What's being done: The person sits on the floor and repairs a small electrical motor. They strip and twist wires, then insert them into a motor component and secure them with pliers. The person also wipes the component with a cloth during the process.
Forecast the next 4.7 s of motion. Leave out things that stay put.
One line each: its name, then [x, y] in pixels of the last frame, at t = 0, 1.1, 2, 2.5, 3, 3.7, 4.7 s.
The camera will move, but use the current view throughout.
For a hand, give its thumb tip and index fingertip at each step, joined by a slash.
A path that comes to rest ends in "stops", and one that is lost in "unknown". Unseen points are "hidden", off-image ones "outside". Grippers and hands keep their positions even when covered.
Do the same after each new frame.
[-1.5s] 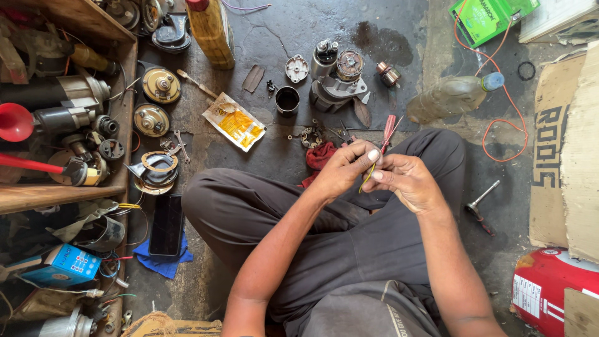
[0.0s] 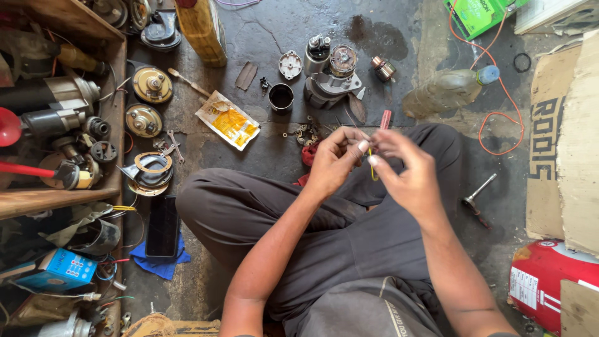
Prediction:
yellow insulated wire: [372, 161] [369, 149] [369, 148] [369, 150] [369, 151] hidden hidden
bare twisted copper wire: hidden [382, 143] [389, 143] [363, 137] [380, 149] [391, 150] [384, 151]
left hand: [363, 144]/[364, 141] [368, 154]/[372, 139] [364, 150]/[362, 143] [361, 156]/[366, 144] [364, 154]/[366, 146] [374, 160]/[378, 150] [370, 156]/[368, 151]
right hand: [374, 158]/[381, 132] [393, 142]/[393, 138] [405, 137]/[408, 134] [385, 169]/[372, 143] [394, 150]/[397, 147] [404, 141]/[414, 147] [396, 142]/[403, 146]

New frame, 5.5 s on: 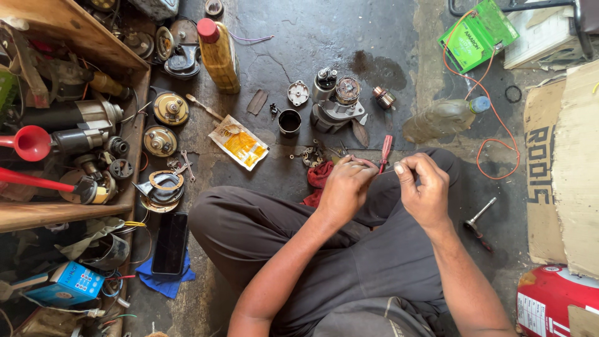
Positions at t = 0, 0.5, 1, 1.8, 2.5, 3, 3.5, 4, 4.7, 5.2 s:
bare twisted copper wire: [386, 171] [385, 170] [383, 172] [383, 171] [396, 164] [390, 167] [384, 164] [391, 163] [390, 163] [387, 166]
left hand: [370, 178]/[376, 169] [382, 179]/[366, 170] [367, 176]/[367, 171] [367, 175]/[369, 167] [372, 177]/[375, 167] [366, 172]/[358, 169] [368, 168]/[363, 164] [367, 170]/[368, 162] [362, 169]/[363, 161] [360, 167]/[359, 163]
right hand: [396, 163]/[403, 168] [397, 158]/[404, 162] [394, 163]/[401, 168] [394, 163]/[403, 169] [413, 155]/[415, 160] [405, 159]/[408, 168] [400, 168]/[399, 162] [406, 162]/[409, 160] [402, 167]/[410, 163] [398, 172]/[406, 166]

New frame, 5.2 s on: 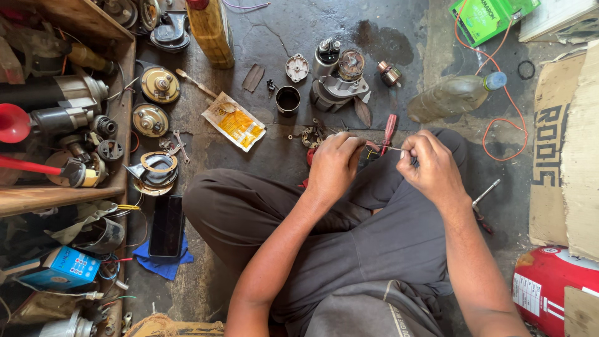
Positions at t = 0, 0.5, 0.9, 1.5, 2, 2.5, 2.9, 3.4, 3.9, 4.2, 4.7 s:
yellow insulated wire: [370, 152] [369, 154] [378, 153] [369, 152] [371, 153] [369, 153] [379, 152] [370, 153] [369, 153] [369, 153] [345, 146]
bare twisted copper wire: [390, 148] [392, 153] [398, 151] [398, 149] [396, 153] [393, 153] [400, 151] [394, 153] [364, 132] [347, 121] [320, 103]
left hand: [362, 149]/[362, 144] [362, 154]/[356, 149] [364, 159]/[375, 146] [373, 156]/[367, 145] [363, 154]/[372, 145] [363, 150]/[356, 149] [368, 157]/[377, 144] [364, 152]/[364, 147] [359, 152]/[353, 151] [354, 153]/[346, 148] [336, 126]/[340, 128]
right hand: [402, 154]/[410, 147] [406, 152]/[412, 152] [414, 149]/[421, 148] [413, 148]/[419, 148] [409, 153]/[415, 151] [409, 154]/[414, 152] [417, 149]/[423, 148] [409, 153]/[414, 151] [398, 155]/[406, 141] [379, 156]/[380, 153] [379, 181]/[393, 178]

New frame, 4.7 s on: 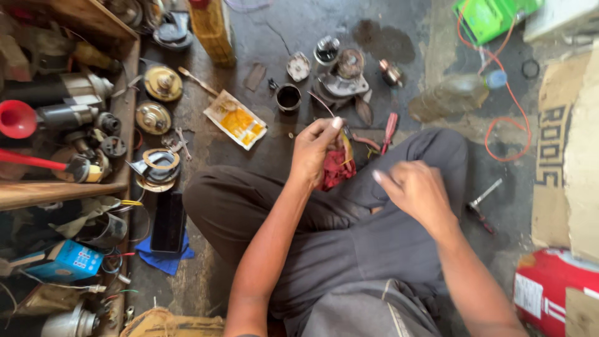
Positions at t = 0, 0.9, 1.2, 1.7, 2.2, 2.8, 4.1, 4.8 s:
yellow insulated wire: [345, 145] [375, 141] [402, 140] [360, 133] [350, 123] [350, 125] [371, 148] [337, 122]
bare twisted copper wire: [321, 102] [337, 124] [373, 129] [379, 104] [372, 103] [367, 100] [388, 132] [336, 110]
pink-handled needle-nose pliers: [363, 141] [363, 141] [363, 141] [359, 139] [356, 137] [375, 166] [384, 157] [371, 142]
left hand: [336, 125]/[341, 127] [359, 145]/[360, 136] [339, 145]/[353, 128] [360, 138]/[368, 134] [345, 127]/[349, 124] [347, 130]/[349, 127] [377, 166]/[361, 159] [334, 124]/[342, 137]
right hand: [379, 180]/[394, 177] [390, 154]/[383, 155] [410, 146]/[399, 143] [353, 142]/[357, 135] [346, 129]/[353, 136] [386, 194]/[367, 172] [389, 183]/[380, 175] [373, 152]/[371, 156]

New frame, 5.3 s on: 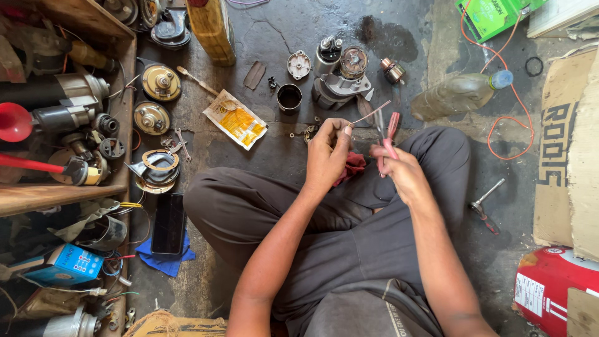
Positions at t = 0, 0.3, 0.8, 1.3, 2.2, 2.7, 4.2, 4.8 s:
yellow insulated wire: [350, 125] [360, 133] [363, 148] [365, 162] [224, 154] stops
bare twisted copper wire: [372, 112] [376, 114] [393, 135] [361, 120] [309, 97] [311, 95] [371, 127] hidden
pink-handled needle-nose pliers: [385, 143] [378, 162] [378, 155] [390, 157] [360, 147] [364, 139] stops
round motor brush holder plate: [311, 134] [311, 134] [311, 134] [311, 134] [311, 134] [314, 135] [369, 148] [373, 153]
left hand: [348, 128]/[350, 129] [358, 136]/[355, 139] [369, 147]/[360, 146] [375, 158]/[359, 161] [311, 111]/[312, 109] [313, 108]/[312, 109] [356, 135]/[365, 130] [364, 143]/[374, 135]
right hand: [383, 164]/[370, 150] [380, 194]/[365, 172] [376, 182]/[372, 173] [385, 186]/[384, 178] [359, 157]/[360, 144] [317, 137]/[310, 120] [371, 149]/[375, 143] [377, 149]/[386, 139]

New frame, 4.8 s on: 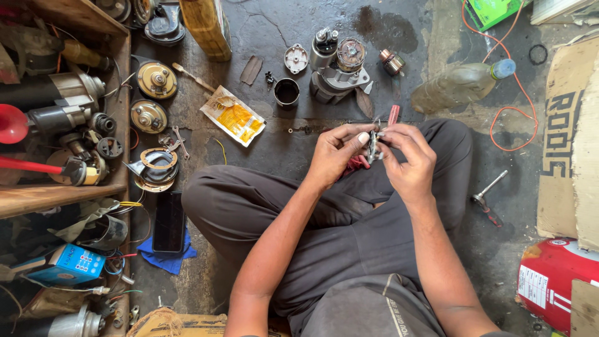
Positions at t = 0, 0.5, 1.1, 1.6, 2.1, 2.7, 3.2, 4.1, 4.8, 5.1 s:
round motor brush holder plate: [373, 147] [373, 147] [374, 153] [373, 157] [373, 153] [377, 154] [380, 163] [368, 150] [380, 157] [378, 156]
left hand: [364, 137]/[373, 128] [365, 144]/[364, 126] [370, 153]/[376, 137] [375, 156]/[380, 141] [374, 151]/[382, 138] [374, 153]/[380, 141] [375, 162]/[382, 151] [367, 147]/[370, 132] [375, 153]/[375, 135] [374, 154]/[375, 135]
right hand: [377, 143]/[385, 133] [377, 143]/[390, 127] [385, 152]/[396, 138] [383, 142]/[380, 134] [422, 142]/[420, 135] [386, 150]/[393, 137] [386, 159]/[391, 144] [379, 163]/[389, 150] [376, 159]/[384, 148] [377, 156]/[383, 154]

